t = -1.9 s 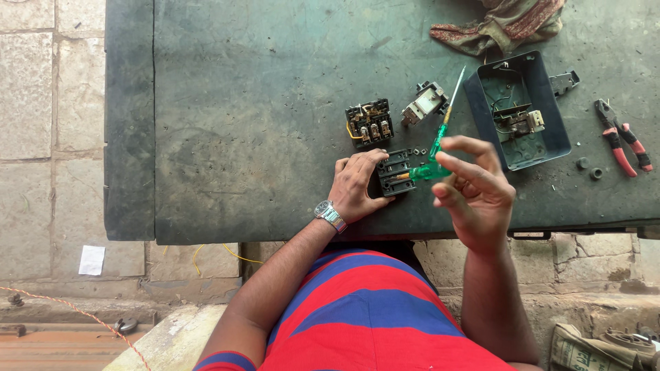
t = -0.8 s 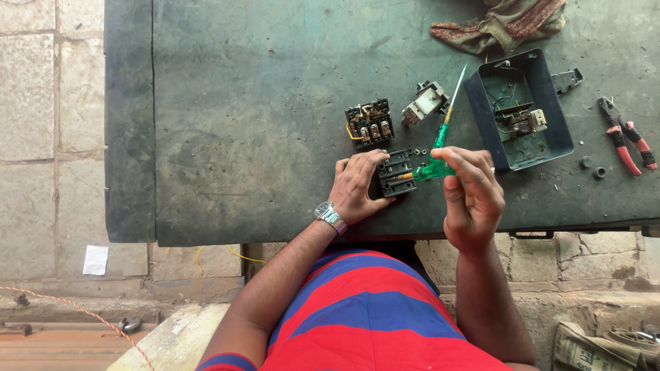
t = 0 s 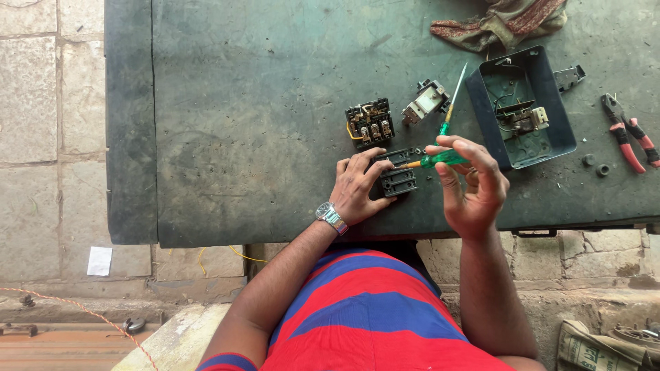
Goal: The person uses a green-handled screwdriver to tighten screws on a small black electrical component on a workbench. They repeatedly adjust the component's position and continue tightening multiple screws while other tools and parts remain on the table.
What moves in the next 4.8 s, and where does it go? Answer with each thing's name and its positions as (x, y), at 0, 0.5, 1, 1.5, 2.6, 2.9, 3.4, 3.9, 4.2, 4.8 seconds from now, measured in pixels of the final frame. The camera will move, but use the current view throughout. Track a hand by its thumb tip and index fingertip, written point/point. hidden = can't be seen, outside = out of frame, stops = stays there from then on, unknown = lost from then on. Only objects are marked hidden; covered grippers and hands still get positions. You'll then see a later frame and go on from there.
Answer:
green-handled screwdriver: (433, 160) (438, 158) (403, 172) (428, 161) (427, 164) (426, 160) (426, 164) stops
right hand: (441, 163)/(459, 143) (449, 159)/(470, 134) (429, 160)/(419, 180) (457, 159)/(453, 141) (442, 159)/(453, 140) (447, 169)/(452, 144) (439, 169)/(448, 142) (441, 162)/(450, 140) (435, 170)/(443, 146) (436, 169)/(443, 146)

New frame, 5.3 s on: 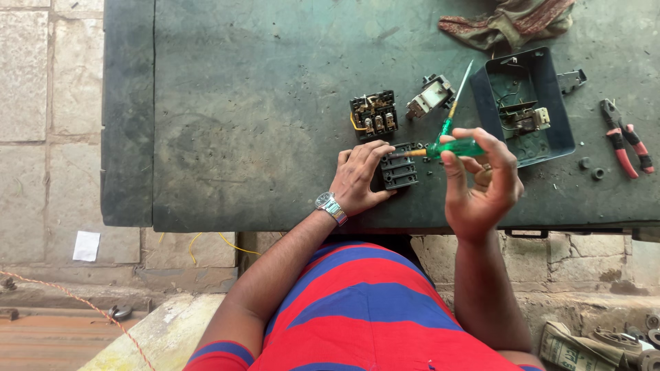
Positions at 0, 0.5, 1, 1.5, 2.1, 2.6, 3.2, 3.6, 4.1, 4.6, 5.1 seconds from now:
green-handled screwdriver: (437, 151) (435, 147) (445, 145) (453, 146) (428, 147) (410, 148) (415, 137) (426, 140) (418, 141) stops
right hand: (446, 152)/(472, 132) (435, 144)/(468, 129) (458, 139)/(489, 124) (473, 140)/(505, 127) (451, 134)/(446, 123) (453, 112)/(439, 148) (452, 108)/(434, 114) (457, 130)/(457, 112) (436, 146)/(436, 127) (435, 142)/(445, 118) (436, 142)/(443, 122)

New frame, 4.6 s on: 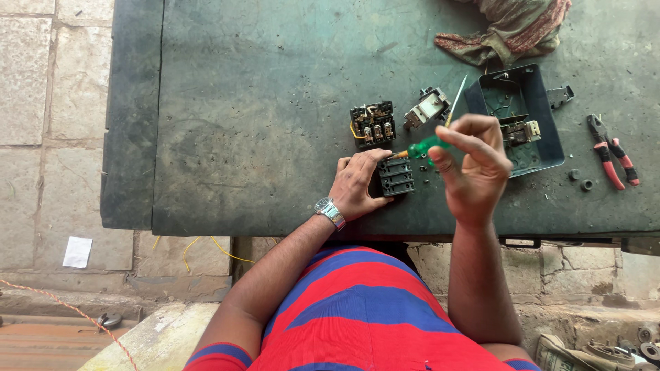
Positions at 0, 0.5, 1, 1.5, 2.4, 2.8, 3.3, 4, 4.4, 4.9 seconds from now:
green-handled screwdriver: (419, 149) (415, 151) (415, 152) (418, 154) (437, 153) (434, 153) (402, 151) (388, 148) (385, 147) (383, 147)
black ribbed plastic electrical component: (395, 175) (394, 177) (394, 177) (394, 177) (394, 174) (373, 180) (354, 182) stops
left hand: (390, 200)/(390, 153) (388, 204)/(390, 153) (388, 203)/(389, 152) (387, 201)/(386, 149) (386, 199)/(386, 150) (366, 203)/(363, 154) (362, 207)/(357, 155) stops
right hand: (430, 149)/(439, 127) (430, 150)/(437, 131) (429, 156)/(434, 133) (414, 158)/(436, 129) (448, 149)/(474, 126) (451, 153)/(482, 127) (410, 152)/(429, 126) (394, 152)/(398, 134) (400, 147)/(400, 136) (411, 118)/(405, 145)

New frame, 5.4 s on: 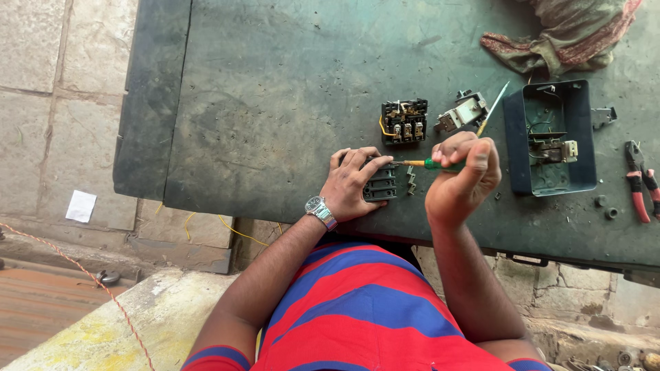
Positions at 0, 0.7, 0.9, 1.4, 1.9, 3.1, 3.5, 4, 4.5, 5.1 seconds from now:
green-handled screwdriver: (432, 164) (424, 159) (425, 155) (432, 143) (428, 153) (419, 156) (428, 160) (440, 166) (434, 158) (429, 151)
right hand: (487, 146)/(460, 163) (475, 146)/(453, 163) (467, 135)/(447, 156) (470, 119)/(449, 125) (439, 150)/(444, 134) (435, 152)/(442, 126) (432, 159)/(437, 137) (444, 165)/(452, 137) (446, 163)/(449, 138) (449, 147)/(460, 122)

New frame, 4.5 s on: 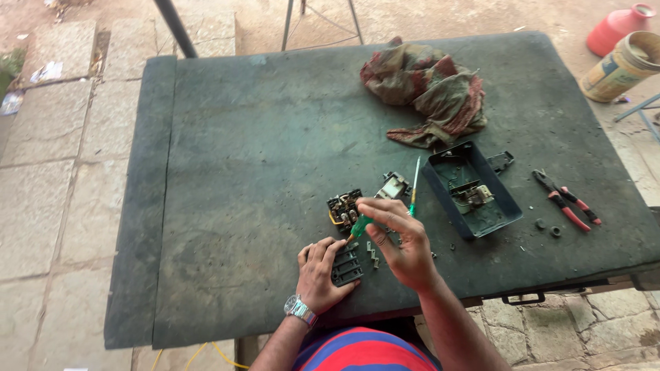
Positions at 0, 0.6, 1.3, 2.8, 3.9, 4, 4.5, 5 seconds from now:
green-handled screwdriver: (358, 228) (357, 225) (364, 231) (361, 247) (356, 236) (357, 233) (361, 236) (364, 235)
right hand: (368, 229)/(362, 211) (370, 217)/(370, 198) (367, 232)/(377, 209) (386, 233)/(381, 254) (367, 231)/(362, 224) (371, 229)/(361, 219) (375, 232)/(365, 220) (379, 235)/(368, 221)

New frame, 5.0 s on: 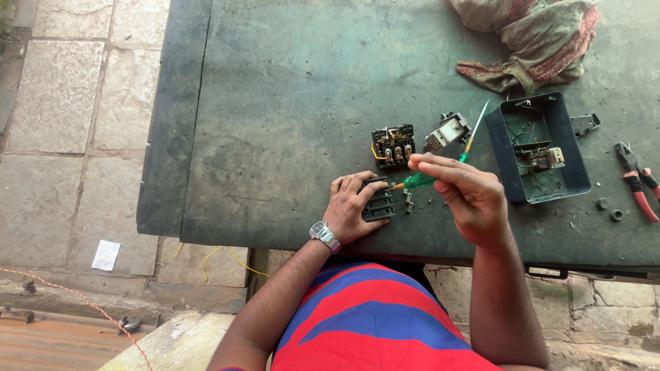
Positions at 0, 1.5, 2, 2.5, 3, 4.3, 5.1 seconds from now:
right hand: (431, 183)/(421, 166) (434, 184)/(434, 166) (435, 178)/(434, 162) (438, 187)/(438, 167) (431, 181)/(431, 161) (439, 169)/(446, 154) (441, 178)/(447, 155)

